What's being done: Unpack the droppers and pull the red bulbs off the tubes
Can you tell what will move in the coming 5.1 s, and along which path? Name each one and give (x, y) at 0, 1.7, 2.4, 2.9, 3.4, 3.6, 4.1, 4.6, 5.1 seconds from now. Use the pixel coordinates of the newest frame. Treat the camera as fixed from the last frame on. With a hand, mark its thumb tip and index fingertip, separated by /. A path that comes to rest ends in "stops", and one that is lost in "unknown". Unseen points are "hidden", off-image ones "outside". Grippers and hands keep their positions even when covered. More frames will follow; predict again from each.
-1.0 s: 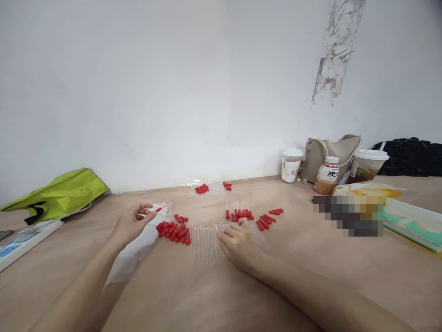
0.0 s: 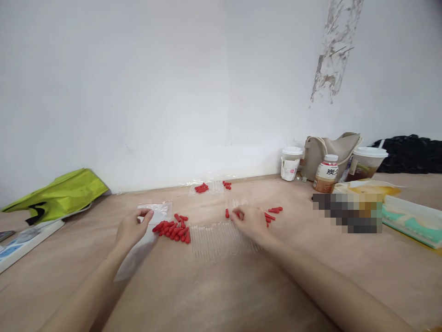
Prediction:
red rubber bulb: (240, 215) (214, 243) (220, 257) (220, 263) (190, 226) (175, 215) (173, 223) hidden hidden
clear dropper tube: (239, 206) (231, 241) (233, 256) (234, 262) (254, 222) (253, 225) hidden hidden hidden
left hand: (154, 212)/(152, 214) (220, 247)/(219, 240) (221, 260)/(225, 257) (218, 263)/(221, 265) (189, 229)/(193, 224) (174, 219)/(174, 211) (182, 218)/(179, 222) (198, 212)/(197, 214) (227, 211)/(222, 214)
right hand: (235, 214)/(234, 216) (226, 237)/(230, 249) (238, 255)/(237, 255) (243, 258)/(243, 261) (259, 224)/(253, 223) (257, 226)/(252, 226) (249, 234)/(249, 232) (253, 232)/(249, 228) (263, 219)/(263, 227)

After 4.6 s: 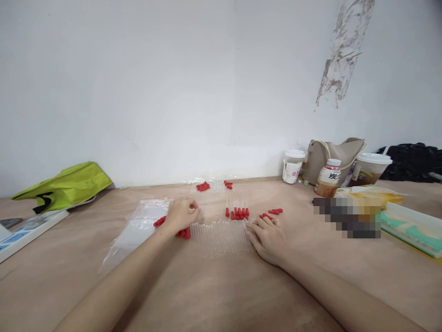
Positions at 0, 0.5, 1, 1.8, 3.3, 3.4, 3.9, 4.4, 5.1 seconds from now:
red rubber bulb: (227, 212) (223, 217) (218, 222) (215, 258) (169, 209) (168, 210) (171, 210) hidden hidden
clear dropper tube: (227, 203) (227, 209) (227, 217) (227, 259) hidden hidden hidden hidden hidden
left hand: (198, 209)/(197, 211) (227, 210)/(222, 213) (217, 222)/(214, 228) (216, 262)/(219, 258) (169, 211)/(166, 204) (168, 212)/(164, 206) (172, 209)/(169, 210) (172, 207)/(171, 209) (185, 241)/(189, 241)
right hand: (251, 231)/(248, 227) (262, 219)/(262, 227) (258, 225)/(254, 214) (230, 257)/(231, 259) (257, 230)/(254, 230) (256, 230)/(254, 230) (265, 226)/(272, 239) (263, 227)/(270, 240) (249, 212)/(246, 209)

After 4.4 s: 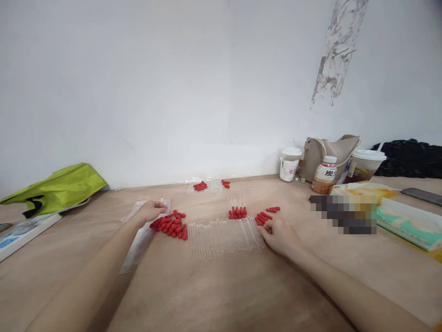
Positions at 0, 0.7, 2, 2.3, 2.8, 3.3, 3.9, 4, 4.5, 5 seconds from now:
red rubber bulb: hidden (244, 211) (206, 249) (210, 257) (235, 276) (235, 264) (248, 257) (258, 236) (277, 208) (273, 210)
clear dropper tube: hidden hidden (225, 241) (227, 253) (220, 253) (221, 263) (212, 256) (199, 245) (191, 230) (194, 238)
left hand: (169, 208)/(167, 210) (182, 242)/(187, 242) (211, 251)/(213, 252) (213, 260)/(218, 253) (212, 258)/(220, 243) (213, 264)/(220, 264) (196, 260)/(205, 260) (187, 250)/(196, 247) (186, 239)/(193, 235) (192, 245)/(198, 234)
right hand: (261, 226)/(269, 239) (247, 211)/(244, 209) (236, 257)/(233, 245) (231, 256)/(228, 247) (232, 260)/(228, 265) (234, 265)/(232, 259) (248, 255)/(248, 254) (256, 238)/(254, 237) (279, 208)/(281, 206) (273, 208)/(271, 209)

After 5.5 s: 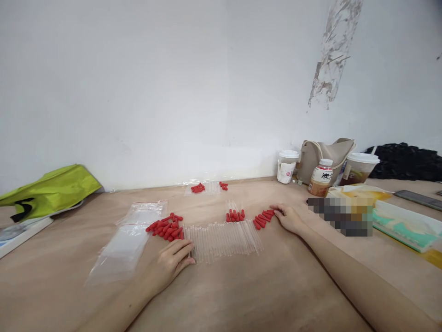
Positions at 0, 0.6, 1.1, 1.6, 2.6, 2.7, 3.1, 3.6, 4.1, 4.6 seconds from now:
red rubber bulb: hidden (243, 214) (243, 214) (247, 205) (241, 243) (240, 248) (236, 276) (258, 219) (266, 211) hidden
clear dropper tube: hidden hidden hidden (244, 194) (220, 271) (219, 273) (219, 277) (194, 232) (193, 240) hidden
left hand: (191, 258)/(194, 247) (191, 260)/(194, 246) (191, 259)/(194, 246) (192, 260)/(195, 245) (213, 278)/(222, 265) (214, 276)/(221, 267) (208, 278)/(213, 278) (181, 244)/(191, 236) (190, 241)/(197, 240) (198, 258)/(202, 249)
right hand: (275, 211)/(269, 208) (276, 207)/(273, 210) (251, 205)/(253, 204) (244, 204)/(245, 207) (231, 274)/(220, 269) (229, 277)/(220, 271) (233, 282)/(232, 276) (263, 223)/(257, 218) (267, 212)/(268, 213) (272, 209)/(271, 212)

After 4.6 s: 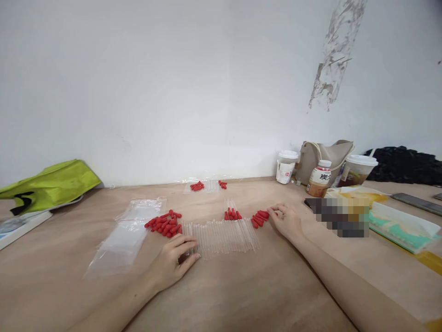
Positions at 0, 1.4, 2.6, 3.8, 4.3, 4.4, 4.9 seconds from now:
red rubber bulb: hidden (235, 244) (229, 264) (263, 216) hidden hidden hidden
clear dropper tube: hidden (214, 244) (216, 265) (201, 244) hidden hidden hidden
left hand: (195, 254)/(200, 245) (198, 255)/(203, 234) (206, 263)/(209, 267) (198, 250)/(204, 239) (198, 257)/(203, 243) (197, 256)/(202, 243) (192, 257)/(198, 241)
right hand: (270, 208)/(269, 211) (244, 245)/(240, 244) (236, 262)/(234, 266) (262, 216)/(262, 218) (252, 217)/(253, 219) (243, 216)/(247, 218) (229, 209)/(234, 212)

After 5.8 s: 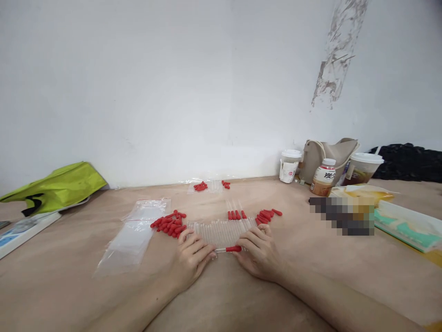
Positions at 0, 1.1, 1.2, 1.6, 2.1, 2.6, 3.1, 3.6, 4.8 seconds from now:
red rubber bulb: (233, 249) (256, 217) (264, 209) (269, 214) hidden hidden hidden hidden hidden
clear dropper tube: (218, 251) (199, 228) (199, 223) (203, 233) (205, 239) hidden hidden hidden hidden
red rubber bulb: (244, 215) (244, 215) (244, 215) (244, 215) (244, 215) (244, 215) (244, 214) (246, 203) (233, 254)
clear dropper tube: (240, 205) (240, 205) (240, 205) (240, 205) (240, 205) (240, 205) (240, 205) (237, 190) (221, 255)
left hand: (213, 251)/(218, 250) (191, 239)/(199, 230) (190, 235)/(198, 223) (200, 239)/(206, 232) (207, 254)/(210, 237) (200, 245)/(206, 234) (197, 241)/(205, 232) (198, 244)/(204, 232) (214, 253)/(215, 256)
right hand: (237, 251)/(238, 247) (261, 223)/(255, 218) (268, 213)/(261, 208) (267, 214)/(268, 216) (264, 220)/(262, 221) (265, 217)/(262, 217) (246, 210)/(250, 212) (245, 203)/(246, 207) (237, 253)/(236, 255)

